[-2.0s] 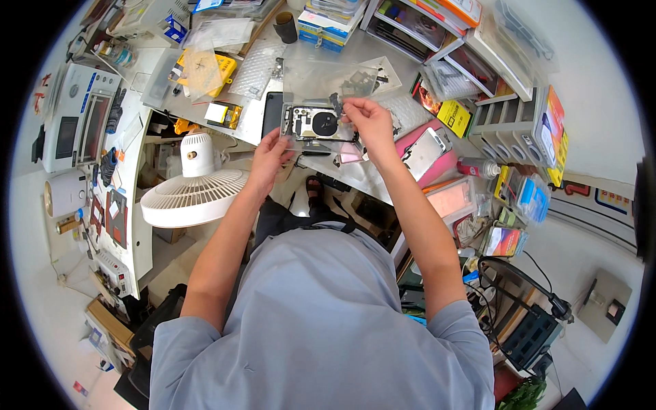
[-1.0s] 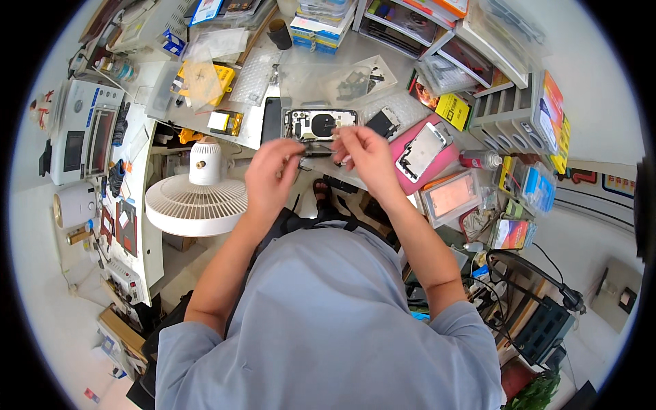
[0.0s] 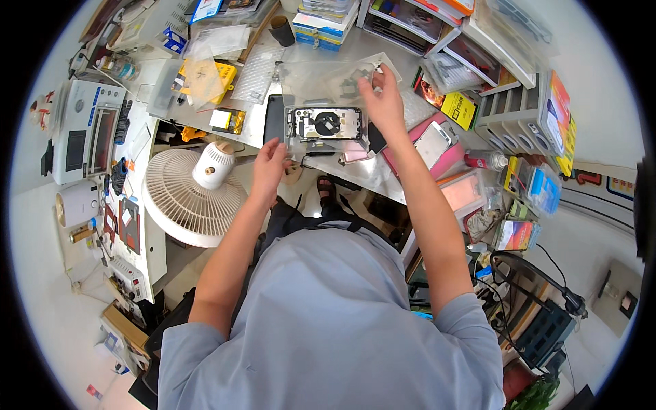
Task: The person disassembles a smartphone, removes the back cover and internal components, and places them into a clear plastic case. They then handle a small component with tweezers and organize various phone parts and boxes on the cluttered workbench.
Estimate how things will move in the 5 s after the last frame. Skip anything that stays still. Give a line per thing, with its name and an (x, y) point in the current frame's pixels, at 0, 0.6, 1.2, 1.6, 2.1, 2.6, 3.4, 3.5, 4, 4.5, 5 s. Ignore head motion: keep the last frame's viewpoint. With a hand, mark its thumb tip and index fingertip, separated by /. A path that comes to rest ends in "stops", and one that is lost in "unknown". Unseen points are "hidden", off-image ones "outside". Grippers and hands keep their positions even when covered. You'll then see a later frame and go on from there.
clear plastic case with phone housing: (326, 124) (323, 127) (303, 159) (295, 160) (349, 156) (425, 155) (427, 152) (428, 153) (432, 163) stops
bunch of phone circuit boards: (352, 83) (352, 83) (352, 83) (352, 83) (352, 83) (352, 83) (323, 73) (320, 75) (363, 87) (353, 66) (348, 71)
left hand: (282, 145)/(279, 141) (294, 144)/(296, 143) (281, 191)/(269, 165) (279, 204)/(260, 173) (307, 189)/(283, 153) (331, 100)/(331, 89) (327, 84)/(328, 69) (325, 83)/(326, 73) (352, 93)/(360, 77) (355, 76)/(356, 61) (329, 60)/(360, 72)
right hand: (365, 80)/(380, 67) (354, 147)/(359, 131) (326, 192)/(333, 160) (321, 196)/(327, 161) (380, 186)/(388, 167) (451, 191)/(454, 180) (455, 187)/(453, 178) (455, 188)/(453, 179) (458, 199)/(457, 191) stops

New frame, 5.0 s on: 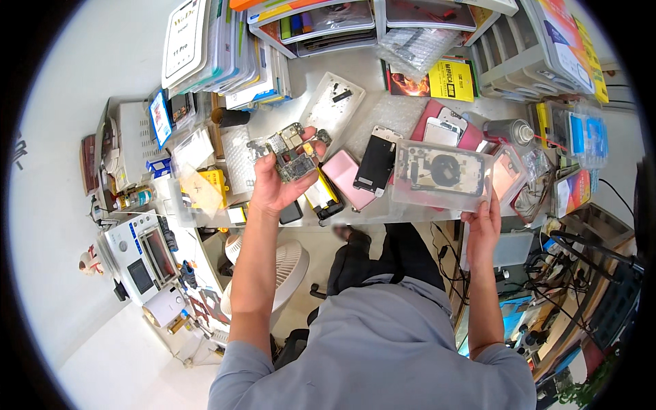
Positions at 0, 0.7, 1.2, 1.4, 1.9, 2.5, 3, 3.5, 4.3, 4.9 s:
clear plastic case with phone housing: (443, 174) (441, 175) (441, 176) (440, 176) (443, 177) (406, 157) (333, 99) (324, 103) stops
bunch of phone circuit boards: (290, 153) (286, 150) (292, 128) (320, 129) (326, 125) (320, 130) hidden hidden hidden hidden
left hand: (266, 155)/(312, 129) (265, 151)/(304, 125) (301, 128)/(301, 115) (320, 136)/(313, 119) (328, 140)/(318, 116) (309, 163)/(306, 154) (354, 261)/(352, 245) (306, 247)/(327, 233) (306, 312)/(308, 302) (304, 313)/(303, 301)
right hand: (486, 201)/(486, 183) (485, 203)/(484, 184) (484, 202)/(483, 185) (485, 203)/(483, 186) (487, 205)/(487, 187) (457, 172)/(457, 150) (368, 88)/(373, 77) (308, 286)/(287, 267) (285, 210)/(276, 204) (281, 128)/(280, 120)

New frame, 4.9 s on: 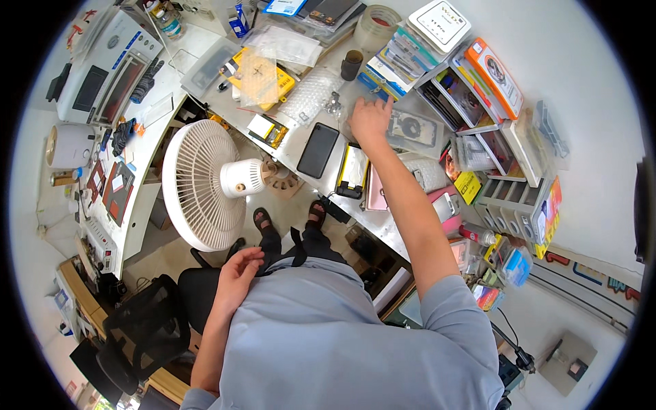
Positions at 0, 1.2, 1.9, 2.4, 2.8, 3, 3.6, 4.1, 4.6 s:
small clear bag of metal parts: (335, 105) (327, 216) (312, 202) (329, 210) (338, 282) (335, 321) (295, 402) (295, 404) outside
left hand: (257, 263)/(260, 250) (311, 235)/(317, 218) (301, 220)/(307, 215) (306, 230)/(313, 217) (304, 288)/(316, 281) (307, 318)/(319, 314) (309, 357)/(310, 356) (323, 373)/(321, 370) (310, 381)/(311, 382)
right hand: (363, 109)/(365, 104) (342, 194)/(347, 163) (324, 212)/(321, 208) (344, 211)/(337, 207) (349, 300)/(343, 288) (343, 341)/(342, 327) (292, 407)/(294, 404) (293, 409)/(295, 407) outside

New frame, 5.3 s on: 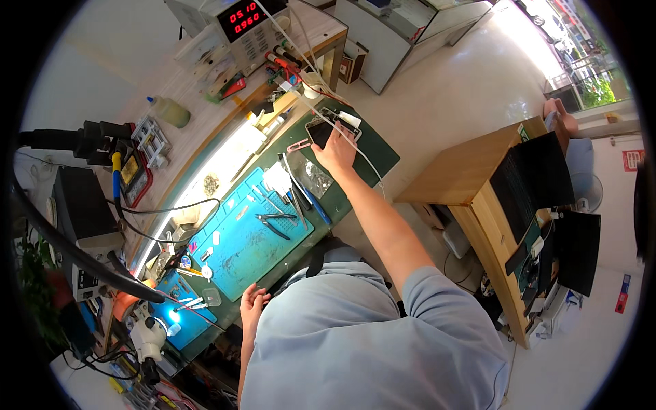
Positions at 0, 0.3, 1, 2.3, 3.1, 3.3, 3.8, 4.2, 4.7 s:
black-screen phone with white cables: (322, 133) (320, 135) (320, 168) (324, 174) stops
left hand: (258, 295)/(254, 284) (263, 290)/(258, 279) (271, 288)/(269, 279) (264, 254)/(275, 241) (246, 346)/(241, 339) (243, 365)/(241, 359) (259, 369)/(257, 365) (251, 378)/(249, 375) (236, 395)/(233, 392)
right hand: (317, 146)/(341, 122) (316, 146)/(337, 118) (319, 181)/(332, 146) (274, 292)/(248, 279) (242, 319)/(246, 315) (233, 345)/(235, 339) (219, 357)/(219, 358) (174, 355)/(174, 349) (167, 350)/(165, 344)

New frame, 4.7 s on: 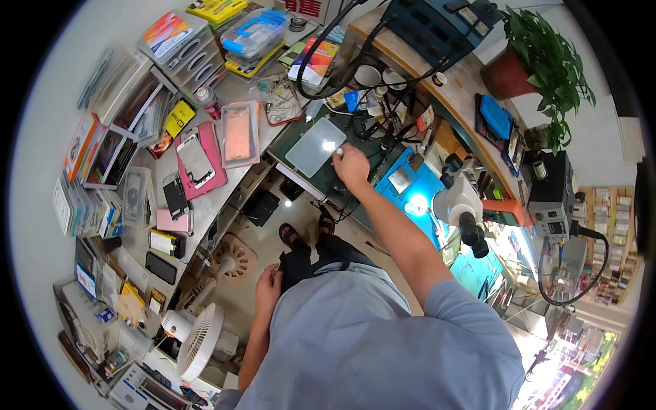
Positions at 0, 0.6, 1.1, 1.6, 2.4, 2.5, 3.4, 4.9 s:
small white scrap: (339, 152) (323, 213) (356, 238) (399, 264) (457, 316) (462, 320) (469, 358) (461, 376)
left hand: (279, 274)/(276, 265) (313, 214)/(318, 210) (350, 236)/(354, 236) (396, 264)/(397, 263) (459, 316)/(453, 314) (463, 320)/(458, 318) (470, 358)/(466, 356) (462, 376)/(457, 373)
right hand: (333, 157)/(342, 155) (324, 219)/(320, 211) (358, 244)/(356, 236) (400, 271)/(401, 267) (433, 347)/(430, 345) (436, 351)/(433, 350) (430, 405)/outside outside

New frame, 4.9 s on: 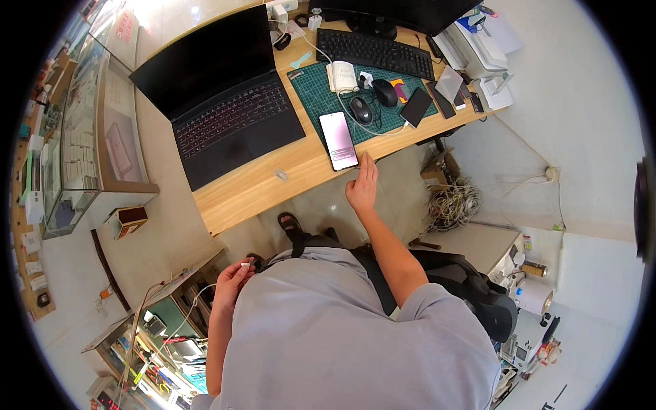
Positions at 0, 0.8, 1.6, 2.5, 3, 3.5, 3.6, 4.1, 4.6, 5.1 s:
small white scrap: (246, 265) (249, 265) (240, 278) (226, 282) (227, 281) (284, 260) (274, 263) hidden hidden hidden
left hand: (244, 266)/(249, 260) (248, 266)/(251, 260) (241, 280)/(242, 272) (223, 287)/(228, 289) (227, 315)/(232, 310) (272, 369)/(275, 366) (277, 376)/(281, 373) (293, 372)/(299, 367) (295, 362)/(301, 347) (313, 358)/(313, 338)
right hand: (357, 181)/(366, 155) (346, 172)/(370, 152) (271, 248)/(267, 243) (229, 282)/(228, 279) (229, 285)/(226, 281) (280, 258)/(281, 258) (272, 263)/(273, 264) (258, 275)/(262, 273) (277, 266)/(280, 255) (252, 334)/(266, 324)

